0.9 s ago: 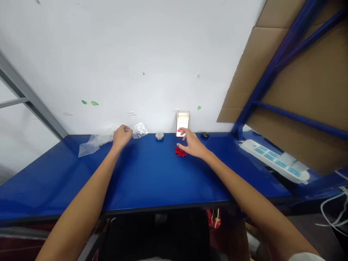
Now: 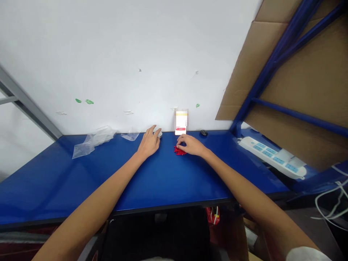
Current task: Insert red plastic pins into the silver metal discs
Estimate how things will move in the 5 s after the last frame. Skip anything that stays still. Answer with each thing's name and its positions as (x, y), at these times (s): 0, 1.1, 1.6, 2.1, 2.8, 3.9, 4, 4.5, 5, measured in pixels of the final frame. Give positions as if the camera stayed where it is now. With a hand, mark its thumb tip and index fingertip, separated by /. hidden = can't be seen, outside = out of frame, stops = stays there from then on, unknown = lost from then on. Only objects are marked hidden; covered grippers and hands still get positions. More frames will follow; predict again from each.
silver metal disc: (159, 133) (157, 134) (158, 133) (158, 132) (161, 149) (162, 152) (162, 152) (167, 150) (160, 142)
red plastic pin: hidden (177, 141) (178, 141) (176, 142) (174, 144) (160, 143) stops
left hand: (158, 137)/(161, 129) (160, 136)/(159, 130) (159, 138)/(160, 135) (159, 138)/(161, 136) (163, 154)/(165, 146) (159, 144)/(161, 145) (158, 145)/(159, 145) (163, 149)/(164, 150) (159, 143)/(160, 143)
right hand: (177, 146)/(177, 147) (180, 142)/(177, 142) (181, 142)/(178, 141) (178, 143)/(176, 143) (174, 143)/(173, 143) (166, 149)/(165, 146) (165, 152)/(164, 147) (165, 148)/(168, 147) (164, 145)/(163, 142)

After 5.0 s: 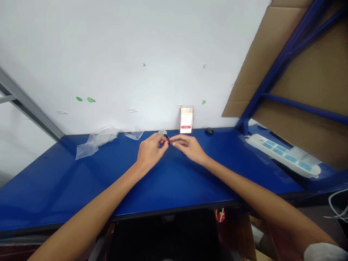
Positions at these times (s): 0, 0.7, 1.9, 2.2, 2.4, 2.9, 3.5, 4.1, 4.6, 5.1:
silver metal disc: (168, 141) (170, 143) (155, 146) (149, 149) (144, 151) stops
silver metal disc: (163, 133) (163, 133) (163, 133) (163, 133) (163, 133) (162, 132) (166, 143) (168, 143) stops
red plastic pin: (166, 143) (170, 143) (157, 143) (153, 145) (150, 147) (144, 151) stops
red plastic pin: hidden hidden hidden hidden hidden hidden (187, 145) (184, 140) (180, 143) (178, 143)
left hand: (166, 142)/(167, 142) (171, 143)/(171, 145) (158, 143)/(158, 145) (157, 138)/(155, 139) (165, 136)/(162, 129) (165, 137)/(163, 131) (170, 149)/(169, 139) (175, 150)/(170, 140) (168, 134)/(173, 141) (169, 136)/(173, 141)
right hand: (172, 144)/(171, 141) (173, 146)/(172, 142) (179, 143)/(178, 144) (183, 141)/(182, 142) (185, 143)/(183, 142) (189, 145)/(187, 146) (188, 146)/(185, 144) (187, 142)/(183, 142) (182, 144)/(181, 144) (181, 143)/(178, 143)

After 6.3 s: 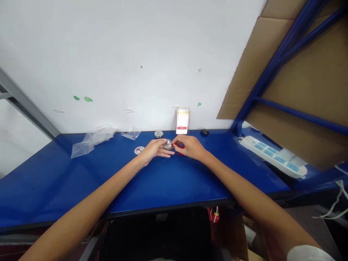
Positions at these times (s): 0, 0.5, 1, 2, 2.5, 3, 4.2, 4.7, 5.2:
red plastic pin: (173, 145) (172, 145) (172, 147) (171, 144) (171, 144) (171, 145) (167, 143) (164, 144) (168, 145)
left hand: (169, 140)/(172, 144) (170, 141)/(171, 144) (169, 141)/(173, 146) (172, 143)/(170, 146) (172, 143)/(170, 146) (173, 144)/(170, 145) (166, 146)/(164, 147) (163, 142)/(161, 143) (167, 148)/(166, 148)
right hand: (175, 146)/(173, 145) (174, 147)/(171, 147) (174, 147)/(171, 147) (172, 144)/(172, 146) (172, 145)/(170, 146) (173, 145)/(172, 145) (166, 156)/(163, 138) (165, 153)/(162, 141) (166, 152)/(164, 140)

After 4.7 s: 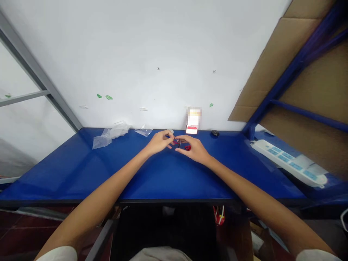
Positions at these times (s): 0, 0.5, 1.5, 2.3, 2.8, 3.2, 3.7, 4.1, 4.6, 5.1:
silver metal disc: (176, 142) (179, 143) (160, 141) stops
left hand: (175, 139)/(174, 141) (179, 145)/(178, 145) (160, 140)/(160, 141) (163, 138)/(162, 140) (163, 136)/(163, 139) (163, 135)/(162, 138) (163, 136)/(162, 138) (164, 137)/(164, 140) (173, 136)/(171, 130) (172, 136)/(172, 131)
right hand: (178, 150)/(175, 139) (178, 149)/(176, 137) (186, 144)/(185, 136) (194, 146)/(191, 145) (194, 147)/(193, 148) (194, 146)/(192, 148) (194, 143)/(193, 144) (194, 138)/(194, 139) (192, 140)/(188, 139) (192, 138)/(188, 134)

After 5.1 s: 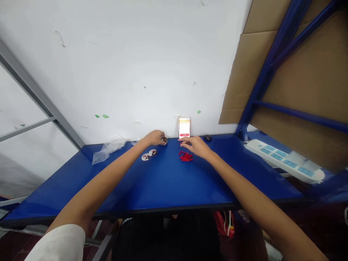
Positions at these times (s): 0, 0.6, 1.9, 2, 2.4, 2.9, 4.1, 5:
silver metal disc: (164, 139) (165, 147) (167, 148) (169, 147) (170, 146) (173, 146) stops
left hand: (165, 145)/(165, 140) (166, 143)/(168, 143) (168, 144)/(171, 143) (170, 147)/(172, 143) (172, 150)/(175, 144) (173, 149)/(177, 144) (176, 150)/(178, 143) (177, 152)/(177, 144)
right hand: (182, 145)/(178, 142) (183, 147)/(181, 147) (178, 149)/(175, 149) (178, 149)/(174, 149) (176, 149)/(173, 149) (176, 148)/(174, 148) (177, 148)/(176, 147) (175, 148)/(179, 145)

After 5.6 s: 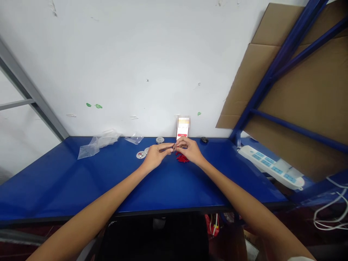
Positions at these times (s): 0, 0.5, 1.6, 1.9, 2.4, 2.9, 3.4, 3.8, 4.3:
silver metal disc: (175, 147) (173, 146) (176, 147) (176, 148) (174, 149) (174, 152) (174, 150) (173, 149) (156, 143)
left hand: (175, 150)/(175, 144) (172, 146)/(171, 146) (173, 149)/(173, 147) (174, 150)/(173, 148) (173, 151)/(172, 147) (172, 152)/(174, 148) (172, 149)/(172, 149) (172, 148)/(171, 150) (155, 140)/(154, 142)
right hand: (175, 148)/(177, 145) (173, 146)/(172, 146) (173, 150)/(173, 150) (173, 151)/(173, 149) (174, 152)/(174, 150) (174, 153)/(172, 152) (173, 151)/(176, 147) (169, 158)/(169, 144) (171, 155)/(170, 139)

